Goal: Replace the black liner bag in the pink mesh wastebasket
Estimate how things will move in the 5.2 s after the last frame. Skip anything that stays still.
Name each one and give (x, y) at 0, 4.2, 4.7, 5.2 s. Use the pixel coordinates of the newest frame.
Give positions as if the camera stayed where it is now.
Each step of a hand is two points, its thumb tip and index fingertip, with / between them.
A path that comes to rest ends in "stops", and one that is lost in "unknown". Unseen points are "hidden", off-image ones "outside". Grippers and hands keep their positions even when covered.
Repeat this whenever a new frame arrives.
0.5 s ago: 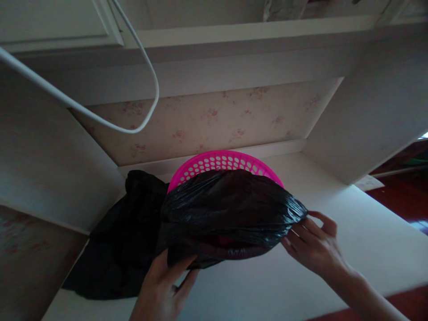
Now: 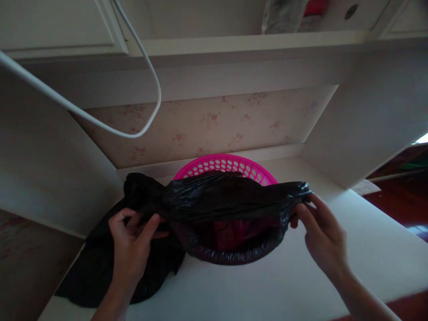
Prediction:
left hand: (158, 213)/(136, 208) (198, 244)/(195, 230) (197, 245)/(195, 237) (187, 238)/(187, 228)

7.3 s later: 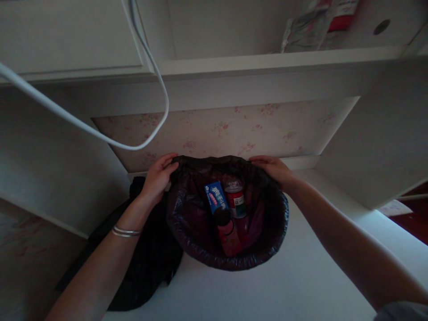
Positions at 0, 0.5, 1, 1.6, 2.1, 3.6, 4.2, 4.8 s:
black trash bag with rubbish: (227, 212) (228, 214) (228, 208) (232, 211) (235, 212) (230, 205) (234, 200) (230, 200)
left hand: (181, 164)/(179, 155) (192, 163)/(188, 155) (179, 156)/(173, 150) (169, 212)/(171, 216) (170, 210)/(169, 196) (128, 196)/(129, 196) (181, 200)/(177, 177) (152, 174)/(149, 173)
right hand: (250, 164)/(249, 161) (240, 162)/(241, 166) (253, 147)/(251, 147) (281, 188)/(276, 189) (297, 195)/(296, 167) (337, 175)/(327, 157) (283, 205)/(280, 189) (316, 149)/(307, 147)

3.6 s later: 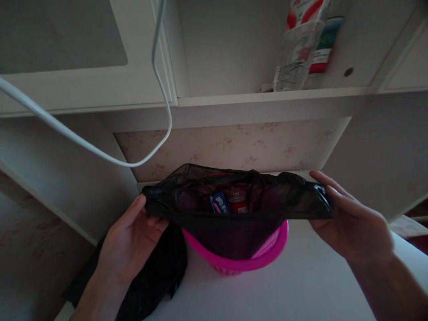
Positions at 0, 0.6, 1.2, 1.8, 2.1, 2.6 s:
left hand: (149, 200)/(149, 200) (190, 207)/(187, 186) (166, 183)/(163, 182) (203, 192)/(199, 187) (193, 180)/(182, 180) (206, 194)/(201, 177)
right hand: (325, 186)/(316, 171) (282, 213)/(279, 199) (308, 163)/(301, 162) (251, 196)/(251, 185) (265, 167)/(266, 165) (250, 207)/(246, 183)

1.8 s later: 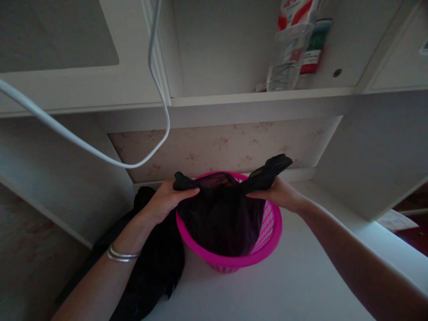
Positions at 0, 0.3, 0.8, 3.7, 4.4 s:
black trash bag with rubbish: (224, 212) (227, 212) (225, 208) (223, 259) (225, 254)
left hand: (200, 190)/(195, 185) (189, 179)/(178, 179) (203, 193)/(198, 176) (176, 213)/(169, 207) (132, 200)/(131, 196)
right hand: (246, 194)/(247, 183) (260, 165)/(261, 163) (246, 204)/(242, 181) unknown

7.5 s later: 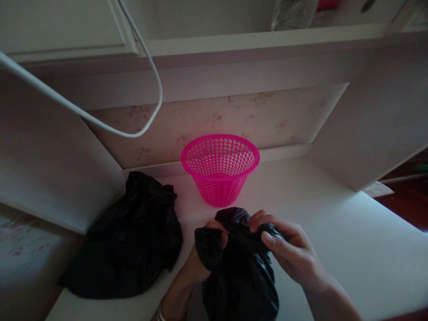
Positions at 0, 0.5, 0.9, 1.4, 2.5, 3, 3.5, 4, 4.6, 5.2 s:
black trash bag with rubbish: (239, 270) (241, 284) (251, 283) (254, 288) (252, 273) (246, 262) (241, 285) (237, 289) (265, 254) (307, 214)
left hand: (227, 233)/(226, 236) (235, 255)/(233, 254) (240, 263)/(252, 265) (241, 259)/(247, 261) (234, 275)/(247, 264) (249, 320)/(251, 314) (252, 233)/(254, 234) (245, 212)/(254, 222) (205, 221)/(217, 217) (224, 264)/(226, 271)
right hand: (261, 230)/(250, 233) (242, 250)/(226, 226) (246, 241)/(237, 231) (245, 244)/(236, 223) (251, 204)/(246, 214) (252, 189)/(252, 200) (243, 219)/(235, 214) (222, 261)/(223, 234) (271, 231)/(263, 233) (306, 187)/(301, 193)

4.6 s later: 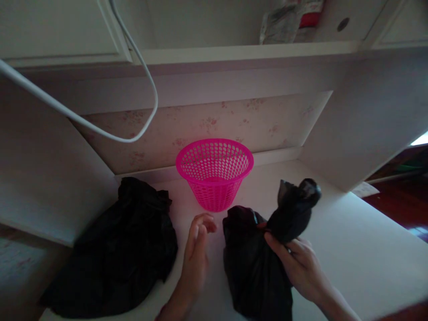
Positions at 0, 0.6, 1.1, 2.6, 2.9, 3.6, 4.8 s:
black trash bag with rubbish: (259, 259) (299, 216) (293, 216) stops
empty black liner bag: (119, 256) (119, 256) (119, 256) (187, 256) (186, 256) (184, 269) (214, 149)
left hand: (200, 226)/(213, 222) (220, 271)/(223, 278) (208, 274)/(212, 272) outside unknown
right hand: (266, 234)/(258, 237) (299, 190)/(295, 195) (286, 211)/(321, 193) (281, 212)/(273, 206) (280, 241)/(283, 253) (212, 268)/(213, 275) (226, 208)/(226, 207)

